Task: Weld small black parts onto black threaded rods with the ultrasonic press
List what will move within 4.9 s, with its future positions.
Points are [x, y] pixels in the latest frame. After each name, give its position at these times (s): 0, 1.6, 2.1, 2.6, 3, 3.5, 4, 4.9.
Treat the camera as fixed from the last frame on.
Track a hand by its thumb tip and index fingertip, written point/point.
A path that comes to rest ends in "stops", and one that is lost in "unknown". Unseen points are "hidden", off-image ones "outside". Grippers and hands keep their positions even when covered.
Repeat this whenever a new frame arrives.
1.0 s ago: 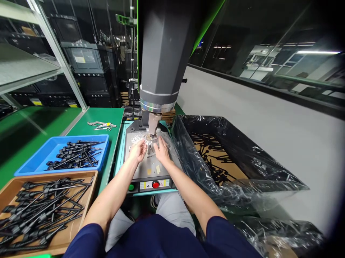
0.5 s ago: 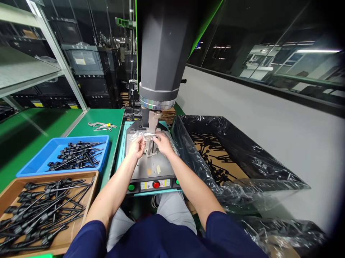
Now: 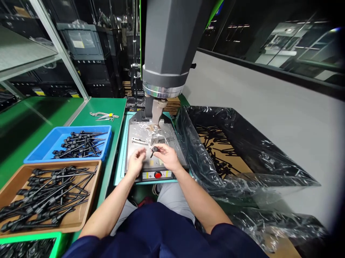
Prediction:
black threaded rod: hidden hidden hidden [256, 208] [157, 174] [157, 168] [160, 176] [162, 176]
small black cap: hidden hidden hidden [124, 168] [145, 160] [151, 160] [152, 161] [154, 160]

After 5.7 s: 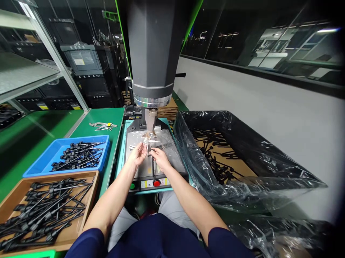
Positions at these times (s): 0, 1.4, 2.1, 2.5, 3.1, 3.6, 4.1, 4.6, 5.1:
black threaded rod: [153, 162] [144, 141] [145, 142] [145, 142] [145, 142] [145, 142] [145, 142] [145, 142] [144, 145]
left hand: [143, 142]/[142, 144] [149, 140]/[146, 142] [150, 143]/[148, 144] [148, 146]/[145, 147] [130, 184]/[124, 177] [130, 184]/[124, 177] [134, 165]/[131, 160] [145, 139]/[141, 141] [145, 137]/[142, 136]
right hand: [150, 150]/[151, 148] [149, 135]/[150, 132] [158, 141]/[158, 136] [162, 163]/[159, 161] [180, 179]/[189, 172] [184, 181]/[189, 173] [178, 175]/[179, 170] [154, 153]/[153, 147] [151, 137]/[150, 133]

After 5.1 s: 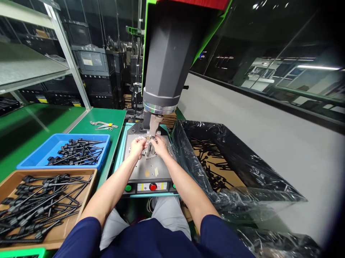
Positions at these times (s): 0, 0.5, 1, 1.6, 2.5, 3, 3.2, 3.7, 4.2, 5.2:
black threaded rod: [150, 145] [154, 158] [150, 162] hidden hidden hidden hidden hidden hidden hidden
black threaded rod: hidden hidden hidden hidden hidden hidden hidden [201, 157] [155, 178] [157, 164]
small black cap: hidden hidden hidden hidden hidden hidden hidden [115, 191] [153, 174] hidden
left hand: [147, 139]/[144, 138] [144, 141]/[141, 142] [149, 176]/[150, 174] [82, 188]/[87, 186] unknown
right hand: [152, 140]/[152, 136] [155, 155]/[153, 150] [155, 155]/[153, 152] [177, 160]/[176, 158] unknown

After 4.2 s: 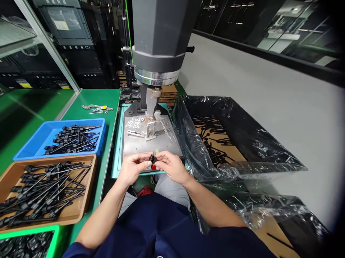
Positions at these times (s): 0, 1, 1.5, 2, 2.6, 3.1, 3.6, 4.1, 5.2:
black threaded rod: [154, 161] [157, 147] [150, 131] [150, 126] [151, 124] [149, 127] stops
left hand: [152, 162]/[151, 156] [139, 136]/[140, 137] [146, 121]/[144, 121] [147, 122]/[144, 121] [150, 123]/[144, 122] [149, 120]/[144, 121] [128, 161]/[119, 156] [129, 167]/[122, 160] [138, 136]/[135, 133]
right hand: [154, 163]/[153, 159] [153, 138]/[155, 137] [150, 128]/[149, 124] [149, 120]/[148, 116] [154, 119]/[153, 114] [156, 136]/[155, 134] [177, 156]/[181, 152] [178, 163]/[184, 155] [161, 147]/[159, 143]

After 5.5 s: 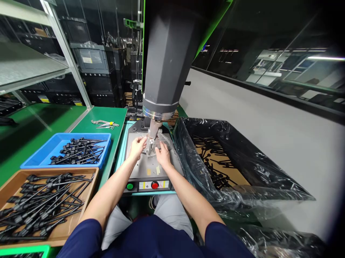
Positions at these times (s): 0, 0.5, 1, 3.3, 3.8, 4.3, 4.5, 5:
black threaded rod: [150, 146] [151, 143] [156, 155] hidden hidden hidden hidden hidden
black threaded rod: hidden hidden hidden hidden [239, 219] [143, 179] [145, 178] [149, 176]
small black cap: hidden hidden hidden [60, 213] [136, 171] [139, 176] [142, 175] [147, 173]
left hand: [147, 137]/[145, 138] [147, 133]/[145, 135] [141, 139]/[139, 142] [73, 208]/[68, 201] [136, 174]/[134, 169] [137, 179]/[137, 173] [141, 178]/[141, 173] [145, 176]/[146, 172]
right hand: [156, 147]/[158, 140] [153, 138]/[151, 134] [156, 156]/[157, 150] unknown

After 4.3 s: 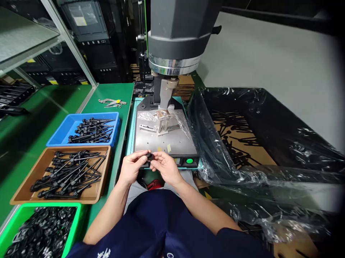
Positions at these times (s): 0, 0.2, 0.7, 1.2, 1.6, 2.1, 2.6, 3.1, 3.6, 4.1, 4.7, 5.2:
black threaded rod: [152, 158] [155, 157] [161, 155] [171, 144] [163, 138] [165, 117] [163, 117] stops
small black cap: [149, 155] [152, 154] [156, 152] hidden hidden hidden hidden hidden hidden hidden hidden hidden
left hand: [147, 158]/[147, 152] [150, 157]/[150, 152] [154, 155]/[156, 151] [150, 135]/[150, 133] [153, 113]/[151, 116] [160, 111]/[156, 109] [159, 111]/[155, 109] [161, 114]/[155, 113] [144, 134]/[137, 130] [141, 160]/[134, 153] [138, 153]/[132, 146] [152, 128]/[147, 124]
right hand: [151, 162]/[151, 157] [152, 160]/[153, 155] [157, 156]/[156, 153] [165, 140]/[164, 137] [160, 129]/[160, 125] [163, 115]/[165, 111] [162, 111]/[161, 111] [170, 120]/[169, 115] [186, 144]/[185, 143] [190, 160]/[200, 153] [193, 161]/[200, 154] [184, 147]/[185, 142]

